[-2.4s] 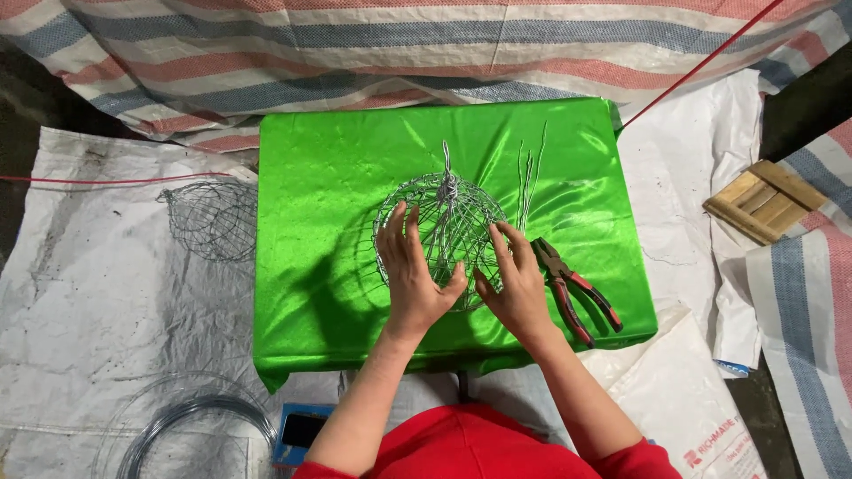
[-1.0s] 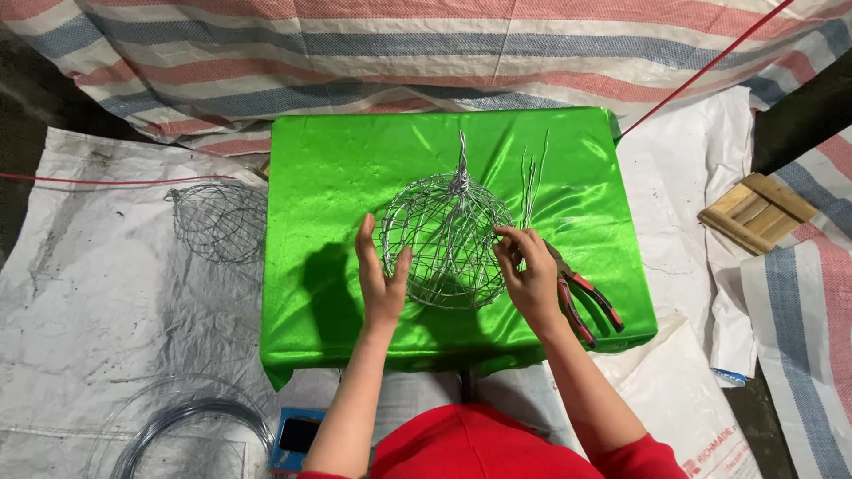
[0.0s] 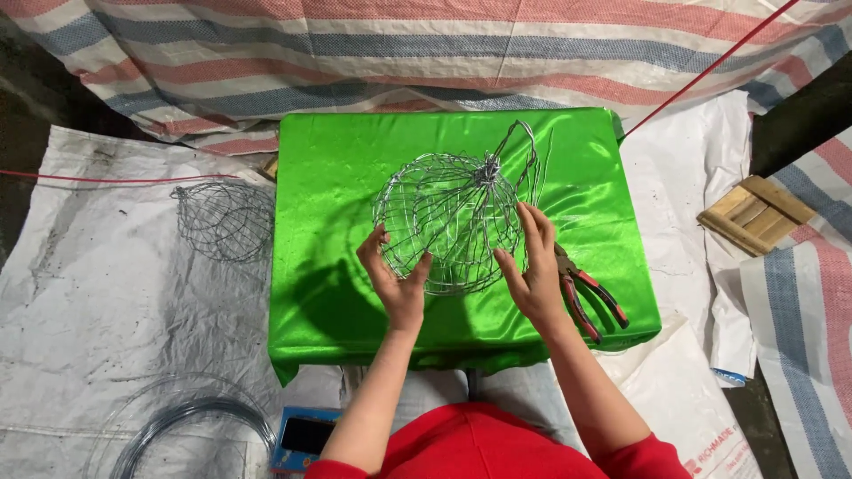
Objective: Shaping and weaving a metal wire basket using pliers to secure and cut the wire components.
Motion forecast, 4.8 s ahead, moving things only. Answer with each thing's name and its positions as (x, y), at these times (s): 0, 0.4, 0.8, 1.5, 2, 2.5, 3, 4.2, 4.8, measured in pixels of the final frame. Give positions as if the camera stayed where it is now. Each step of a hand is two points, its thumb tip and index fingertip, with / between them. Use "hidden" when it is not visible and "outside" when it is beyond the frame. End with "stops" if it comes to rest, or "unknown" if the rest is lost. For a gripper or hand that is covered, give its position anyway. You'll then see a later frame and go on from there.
left hand: (434, 252)/(381, 225) (455, 274)/(397, 260) (453, 298)/(399, 276) (452, 280)/(410, 219) (457, 284)/(405, 219) (455, 284)/(403, 219) (488, 278)/(419, 245) (466, 271)/(416, 220) (436, 256)/(415, 212)
right hand: (497, 246)/(519, 203) (490, 246)/(509, 197) (492, 256)/(502, 209) (458, 280)/(495, 215) (457, 280)/(493, 216) (452, 289)/(490, 215) (489, 249)/(499, 181) (467, 277)/(489, 247) (470, 274)/(490, 242)

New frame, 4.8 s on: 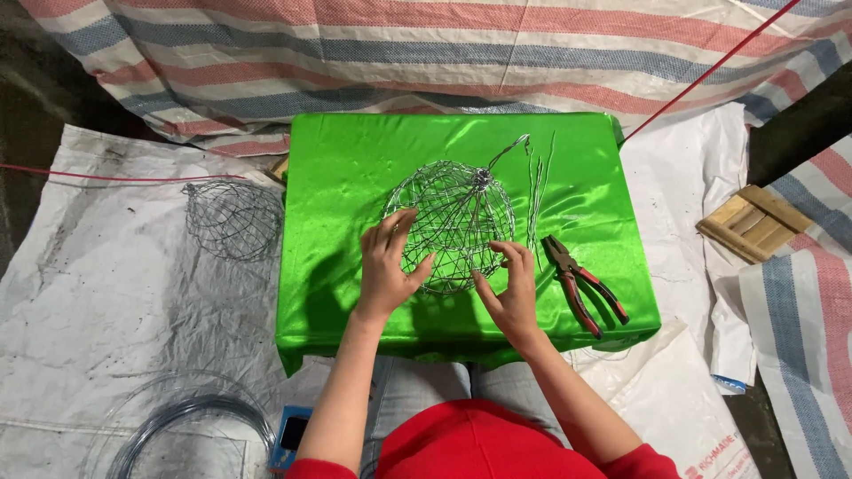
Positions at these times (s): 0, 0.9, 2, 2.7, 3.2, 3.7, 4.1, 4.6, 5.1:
left hand: (438, 253)/(419, 210) (444, 253)/(391, 199) (431, 255)/(429, 243) (428, 255)/(420, 241) (427, 242)/(426, 242) (430, 246)/(426, 241) (457, 252)/(415, 202) (451, 252)/(420, 204) (475, 253)/(427, 177)
right hand: (472, 271)/(492, 240) (475, 270)/(506, 226) (508, 236)/(509, 197) (508, 238)/(511, 199) (507, 238)/(511, 196) (505, 238)/(509, 196) (501, 235)/(513, 190) (467, 263)/(507, 198) (469, 264)/(508, 198)

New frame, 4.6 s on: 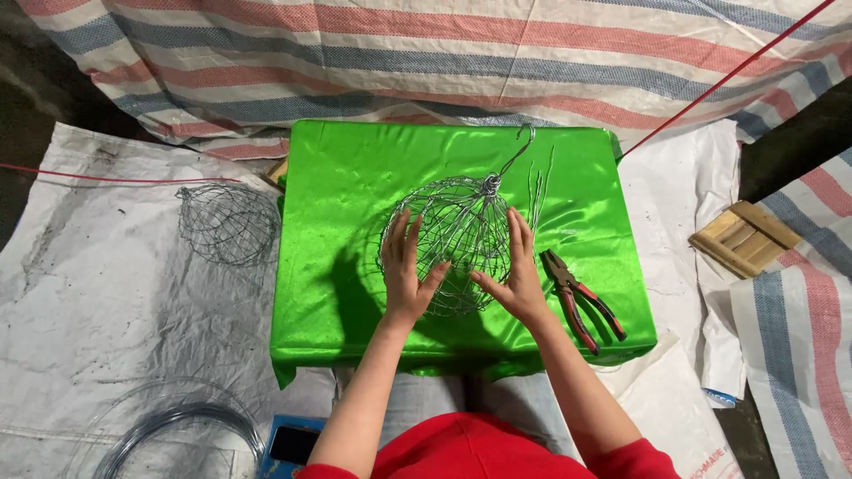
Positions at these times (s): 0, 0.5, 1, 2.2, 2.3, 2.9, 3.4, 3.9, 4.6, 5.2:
left hand: (452, 262)/(421, 214) (476, 264)/(430, 188) (465, 255)/(434, 193) (476, 272)/(436, 192) (476, 272)/(437, 193) (481, 279)/(440, 192) (473, 274)/(438, 194) (453, 277)/(400, 202) (407, 223)/(409, 202) (408, 225)/(406, 198)
right hand: (467, 273)/(508, 210) (469, 274)/(509, 210) (467, 276)/(507, 213) (469, 277)/(509, 214) (470, 276)/(509, 215) (467, 281)/(513, 214) (471, 279)/(510, 216) (486, 277)/(535, 218) (542, 204)/(511, 190) (533, 187)/(503, 179)

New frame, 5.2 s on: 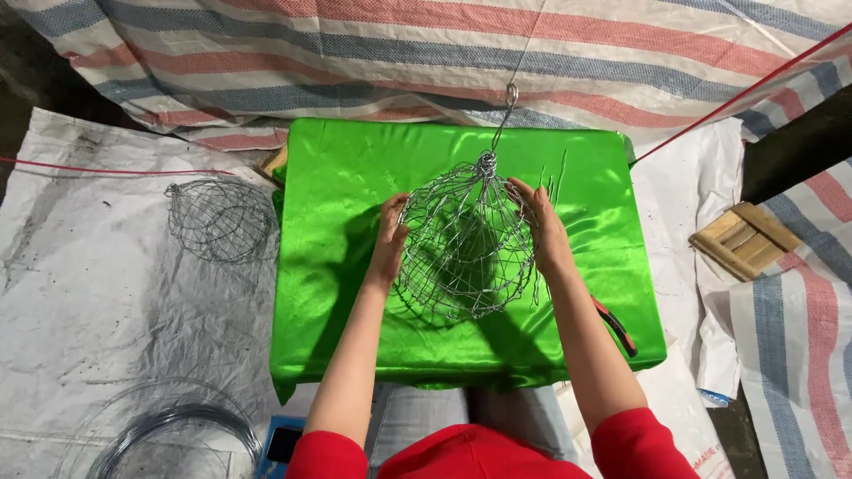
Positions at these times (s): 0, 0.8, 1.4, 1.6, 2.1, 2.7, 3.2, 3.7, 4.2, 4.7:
left hand: (410, 222)/(408, 193) (405, 216)/(404, 192) (383, 221)/(395, 189) (408, 230)/(400, 212) (424, 255)/(404, 263) (450, 276)/(417, 248) (518, 233)/(496, 165) (526, 242)/(496, 170) stops
right hand: (543, 186)/(510, 176) (525, 172)/(501, 167) (566, 184)/(524, 154) (583, 183)/(546, 157) (507, 215)/(502, 179) (529, 211)/(534, 190) (521, 221)/(518, 208) (520, 223)/(516, 209) stops

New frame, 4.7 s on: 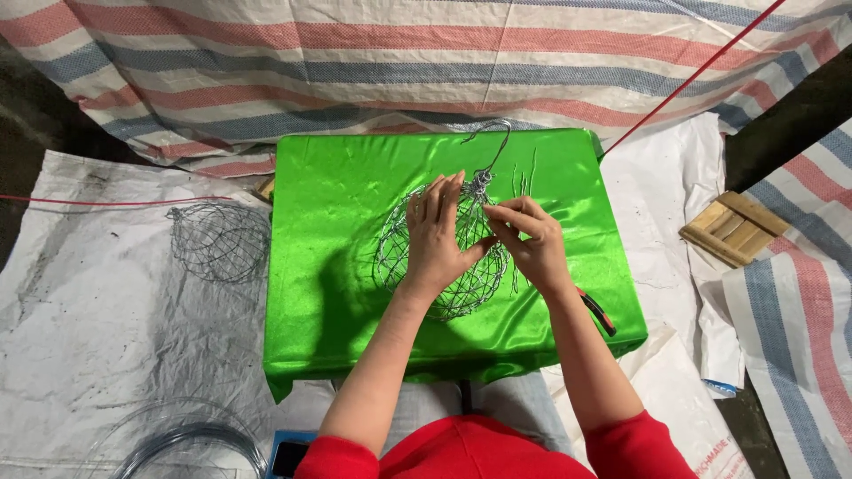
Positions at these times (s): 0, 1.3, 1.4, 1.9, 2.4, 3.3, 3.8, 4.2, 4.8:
left hand: (502, 239)/(464, 172) (497, 244)/(465, 177) (495, 245)/(463, 176) (506, 250)/(465, 176) (510, 253)/(465, 177) (510, 255)/(463, 177) (508, 250)/(464, 177) (499, 244)/(462, 177) (498, 246)/(461, 181)

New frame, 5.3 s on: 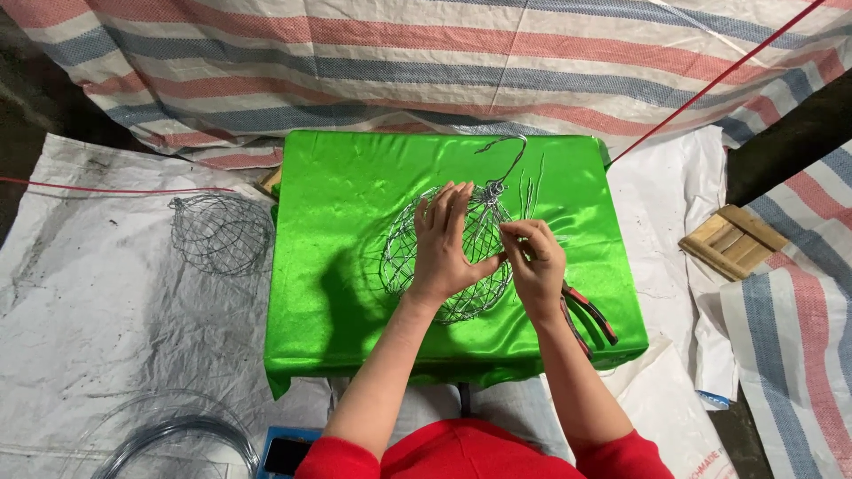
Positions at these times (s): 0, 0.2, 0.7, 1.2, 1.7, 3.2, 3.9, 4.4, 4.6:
silver wire basket with hook: (450, 251) (448, 251) (451, 253) (450, 253) (449, 253) (452, 245) (455, 254) (464, 234) (455, 233)
left hand: (506, 256)/(474, 185) (510, 256)/(474, 184) (476, 225)/(473, 188) (476, 219)/(479, 189) (478, 227)/(475, 193) (459, 252)/(421, 194) (400, 253)/(396, 188) (414, 200)/(422, 174) (401, 178)/(417, 157)
right hand: (505, 233)/(504, 224) (506, 237)/(504, 225) (493, 232)/(503, 202) (486, 249)/(493, 210) (495, 248)/(516, 225) (477, 239)/(495, 186) (531, 255)/(546, 174) (504, 269)/(526, 206) (481, 270)/(517, 210)

